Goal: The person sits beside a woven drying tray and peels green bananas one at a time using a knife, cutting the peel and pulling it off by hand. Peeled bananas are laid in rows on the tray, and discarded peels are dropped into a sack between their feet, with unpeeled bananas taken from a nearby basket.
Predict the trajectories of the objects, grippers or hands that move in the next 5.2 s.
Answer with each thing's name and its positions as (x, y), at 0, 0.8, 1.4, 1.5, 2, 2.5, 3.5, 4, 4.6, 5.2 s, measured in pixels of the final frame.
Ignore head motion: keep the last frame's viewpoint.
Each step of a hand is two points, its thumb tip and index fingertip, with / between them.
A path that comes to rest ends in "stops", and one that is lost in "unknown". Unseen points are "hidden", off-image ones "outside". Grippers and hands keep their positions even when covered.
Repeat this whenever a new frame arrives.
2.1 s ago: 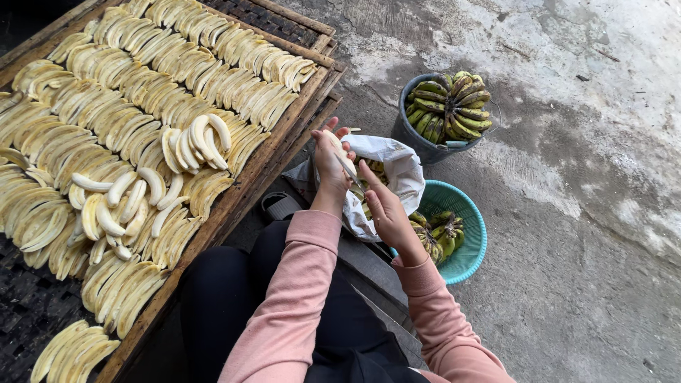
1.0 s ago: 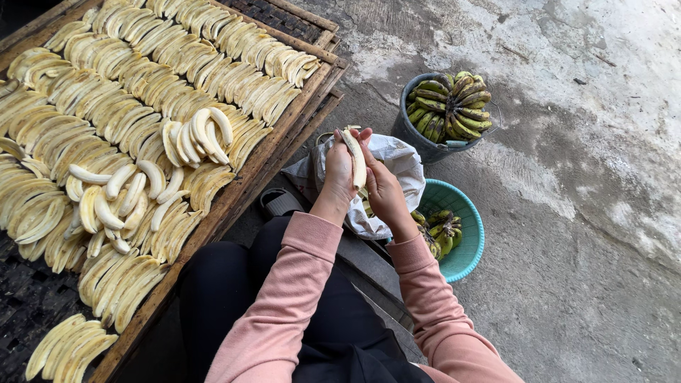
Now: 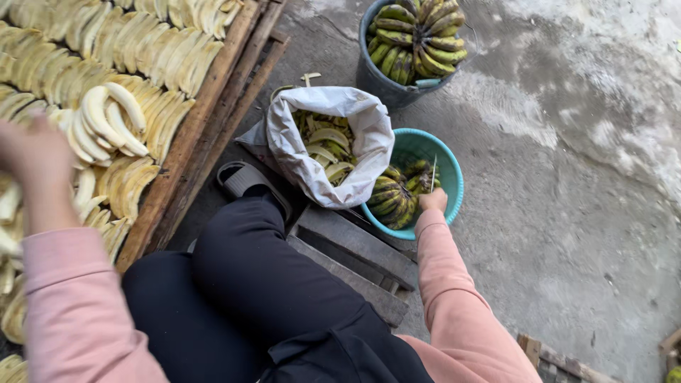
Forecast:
kitchen knife: (433, 179) (441, 222) (378, 127) (373, 124) (343, 111) (355, 122) (319, 135) (342, 114) (367, 92) (371, 89)
peeled banana: (172, 129) outside stops
banana: hidden (444, 208) (336, 119) (324, 104) (327, 100) (291, 87) (307, 86) (326, 99) (327, 103) (331, 108)
left hand: (60, 118)/(10, 93) (369, 148)/(365, 145) (343, 112)/(333, 109) (332, 106)/(319, 97) (332, 101)/(333, 84) (277, 77)/(298, 81) (302, 80)/(317, 79) (317, 90)/(338, 91) (321, 91)/(330, 83) (312, 94)/(326, 91)
right hand: (420, 190)/(430, 186) (433, 195)/(426, 199) (369, 146)/(376, 117) (366, 131)/(374, 95) (356, 93)/(350, 93) (351, 109)/(362, 116) (331, 153)/(321, 116) (355, 123)/(345, 95) (347, 101)/(342, 93) (356, 91)/(344, 97)

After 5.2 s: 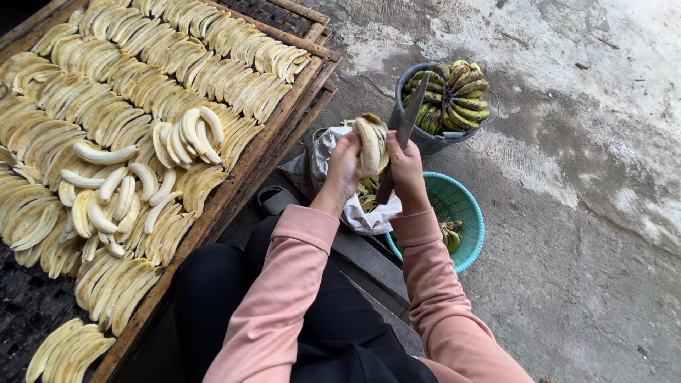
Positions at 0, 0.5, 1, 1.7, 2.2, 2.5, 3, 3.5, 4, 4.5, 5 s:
kitchen knife: (405, 133) hidden hidden (344, 182) (345, 166) (345, 153) (455, 145) (446, 216) (452, 230) (450, 236) (472, 230)
banana: (368, 146) (349, 125) (365, 143) (334, 150) (344, 153) (348, 154) (256, 146) (209, 152) (149, 159) stops
left hand: (354, 133)/(365, 132) (342, 125)/(350, 121) (349, 131)/(361, 126) (308, 114)/(331, 114) (327, 121)/(343, 125) (333, 128)/(350, 126) (253, 114)/(247, 109) (172, 95)/(167, 86) (379, 140)/(378, 129) (371, 159)/(371, 149) (375, 172)/(371, 165)
right hand: (392, 133)/(381, 138) (401, 136)/(403, 135) (364, 156)/(370, 140) (352, 195)/(349, 166) (354, 174)/(354, 145) (355, 160)/(352, 133) (452, 158)/(467, 148) (435, 222)/(444, 218) (445, 244)/(457, 228) (439, 250)/(452, 238) (465, 242)/(474, 239)

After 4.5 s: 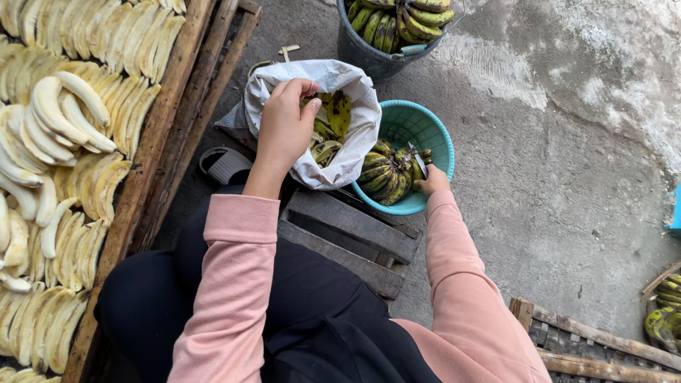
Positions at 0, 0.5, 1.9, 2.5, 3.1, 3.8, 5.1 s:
kitchen knife: (420, 164) (442, 155) (322, 80) (354, 110) (331, 94) (351, 65) (324, 77)
banana: hidden hidden (333, 79) (305, 67) (293, 89) (342, 104) (291, 78)
left hand: (317, 102)/(314, 89) (327, 113)/(321, 106) (328, 95)/(316, 75) (316, 70)/(312, 47) (299, 73)/(306, 71) (334, 100)/(343, 97) (302, 64)/(316, 69)
right hand: (411, 181)/(422, 165) (436, 168)/(445, 164) (329, 103)/(343, 73) (361, 89)/(338, 102) (314, 110)/(324, 90) (342, 67)/(345, 51) (318, 89)/(321, 90)

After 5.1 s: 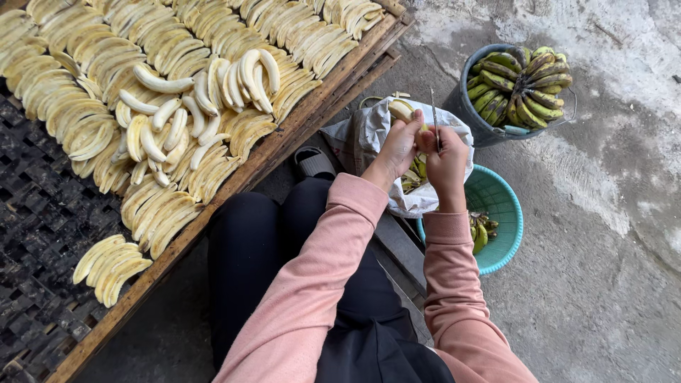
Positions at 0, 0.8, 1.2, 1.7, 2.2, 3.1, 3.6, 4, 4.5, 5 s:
kitchen knife: (435, 122) (465, 133) (457, 129) (468, 139) (447, 141) (390, 145) (394, 121) (396, 108) (544, 195) (481, 225)
banana: (406, 114) (409, 107) (412, 117) (429, 135) (389, 109) (387, 109) (401, 120) (397, 119) (245, 74) (217, 63)
left hand: (420, 107)/(427, 115) (411, 102)/(413, 85) (407, 102)/(421, 99) (425, 138)/(415, 108) (368, 75)/(382, 72) (367, 69)/(384, 67) (387, 84)/(402, 87) (383, 86)/(406, 82) (252, 42)/(247, 50) (286, 31)/outside
right hand: (427, 130)/(427, 132) (440, 138)/(444, 127) (433, 132)/(436, 132) (457, 124)/(465, 118) (410, 166)/(419, 133) (399, 160)/(402, 128) (411, 137)/(412, 109) (408, 126)/(409, 97) (525, 190)/(538, 194) (465, 228)/(480, 227)

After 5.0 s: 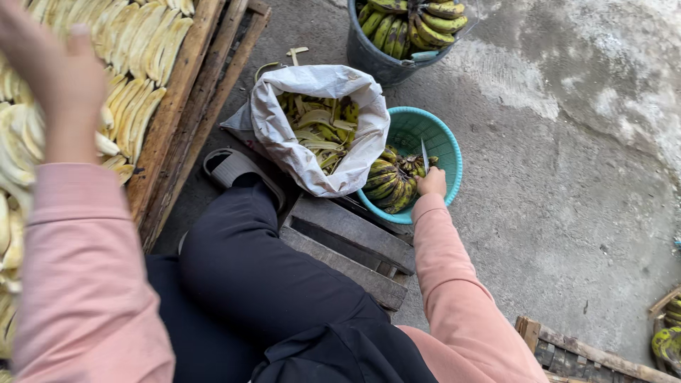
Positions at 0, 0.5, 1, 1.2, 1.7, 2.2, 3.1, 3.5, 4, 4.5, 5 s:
kitchen knife: (426, 162) (452, 150) (362, 127) (351, 104) (357, 116) (361, 124) (376, 29) (358, 79) (375, 60) (384, 32) (307, 30)
banana: (18, 109) outside stops
banana: hidden (436, 176) (320, 105) (292, 71) (321, 75) (234, 36) (312, 79) (328, 103) (329, 117) (83, 128) outside
brown banana crown stem: hidden (422, 96) (304, 5) stops
left hand: (98, 29)/outside (381, 131)/(373, 107) (316, 88)/(326, 83) (313, 79)/(303, 64) (324, 84)/(321, 59) (233, 43)/(203, 12) (303, 71)/(325, 71) (319, 81)/(341, 99) (329, 114)/(331, 81) (72, 102)/(70, 81) outside
right hand: (411, 170)/(425, 164) (435, 153)/(426, 139) (342, 139)/(361, 111) (346, 121)/(351, 83) (343, 79)/(337, 70) (368, 91)/(347, 104) (372, 45)/(369, 45) (334, 80)/(326, 82) (355, 70)/(348, 80) (367, 40)/(366, 36) (297, 55)/(304, 40)

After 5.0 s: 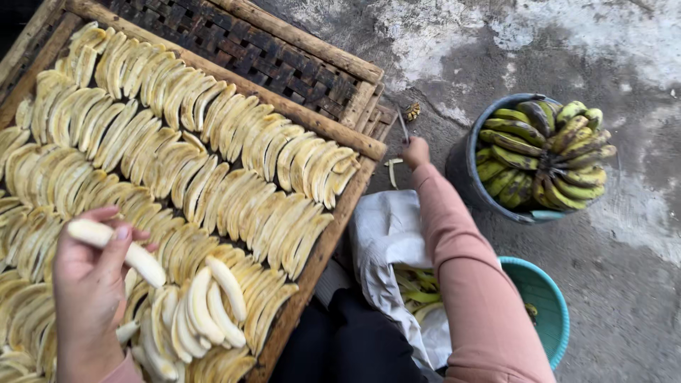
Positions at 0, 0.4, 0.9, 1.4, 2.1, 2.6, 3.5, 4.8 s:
kitchen knife: (404, 130) (405, 124) (405, 117) (405, 111) (409, 135) (525, 231) (412, 365) hidden
banana: (120, 246) (81, 308) (65, 371) (78, 368) (86, 371) (95, 374) (347, 279) (368, 298)
brown banana crown stem: (412, 111) (412, 111) (412, 111) hidden hidden (501, 246) hidden hidden
thin strip of banana peel: (392, 168) hidden hidden hidden (399, 147) (458, 249) hidden hidden
left hand: (122, 231)/(113, 214) (66, 295)/(56, 285) (59, 325)/(49, 319) (76, 347)/(66, 343) (85, 342)/(76, 338) (71, 348)/(61, 329) (318, 244)/(333, 237) (335, 260)/(355, 266)
right hand: (390, 152)/(399, 138) (393, 168)/(393, 162) (361, 174)/(362, 166) (416, 124)/(416, 92) (412, 143)/(414, 134) (493, 254)/(502, 227) (419, 381)/(417, 319) (379, 344)/(372, 305)

